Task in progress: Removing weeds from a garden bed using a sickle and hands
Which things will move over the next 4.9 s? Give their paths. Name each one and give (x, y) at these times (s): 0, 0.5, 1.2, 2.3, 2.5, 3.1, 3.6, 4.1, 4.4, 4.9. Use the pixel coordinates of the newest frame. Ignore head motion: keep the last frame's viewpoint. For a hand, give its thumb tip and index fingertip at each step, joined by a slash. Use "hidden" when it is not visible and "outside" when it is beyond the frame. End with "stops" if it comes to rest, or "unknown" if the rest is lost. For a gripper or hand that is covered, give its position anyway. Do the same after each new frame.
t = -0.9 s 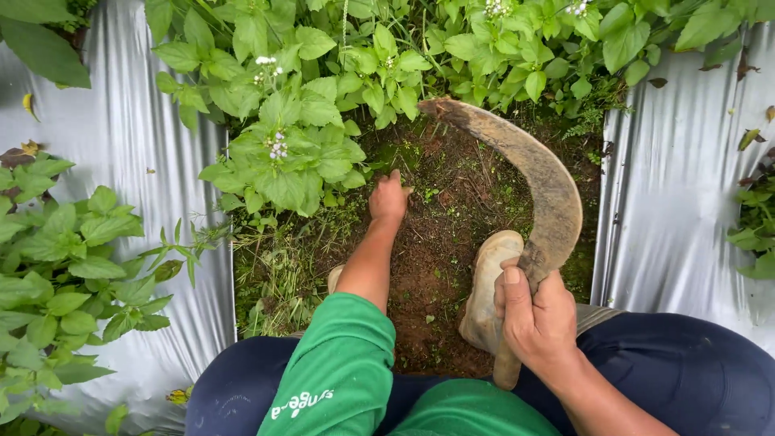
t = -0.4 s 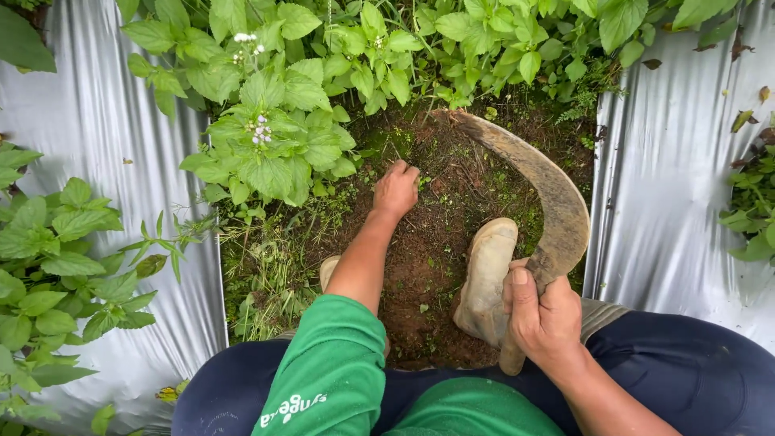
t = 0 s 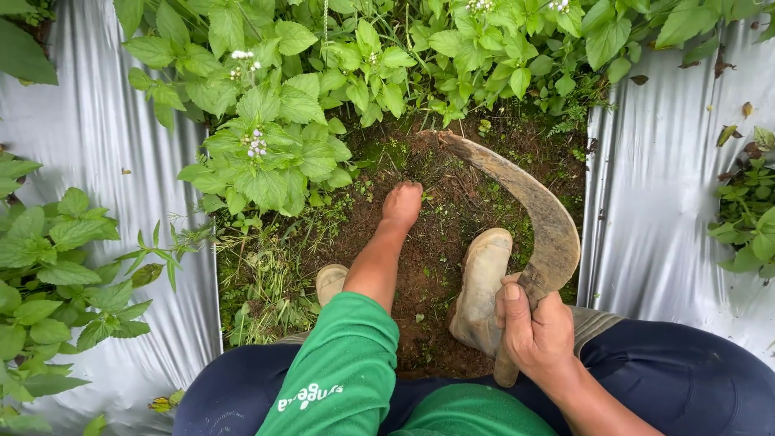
curved sickle with wooden handle: (555, 242) (539, 263) (503, 287) (525, 238) (513, 241) (436, 196) (395, 173) (381, 178) (381, 183) (402, 200)
leafy weed bunch with small white flowers: (266, 162) (266, 162) (266, 162) (258, 220) (269, 225) (258, 188) (260, 212) (259, 212) (254, 212) (248, 219)
left hand: (404, 202)/(413, 194) (306, 255)/(312, 254) (265, 333)/(252, 335) (311, 210)/(294, 172) (323, 225)/(307, 188) (340, 140)/(331, 131) (321, 147)/(323, 151) (318, 151)/(322, 153) (312, 157)/(315, 151) (314, 198)/(315, 196)
right hand: (513, 290)/(508, 284) (498, 317)/(492, 314) (476, 330)/(466, 322) (488, 284)/(485, 278) (482, 282)/(480, 277) (426, 215)/(416, 220) (389, 177)/(390, 191) (381, 178)/(378, 189) (379, 188)/(380, 197) (398, 208)/(400, 221)

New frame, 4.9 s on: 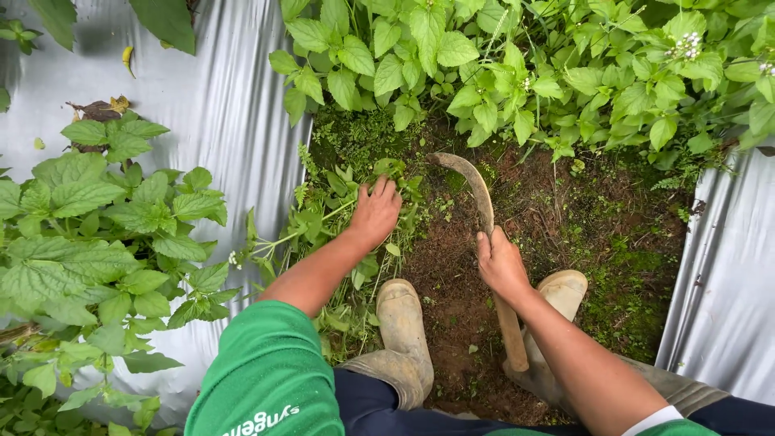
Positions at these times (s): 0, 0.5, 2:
curved sickle with wooden handle: (487, 228) (492, 191) (470, 213)
left hand: (392, 208)/(391, 206) (392, 195)/(388, 182) (384, 214)/(385, 211)
right hand: (482, 236)/(479, 248) (478, 204)/(470, 213) (466, 222)/(463, 228)

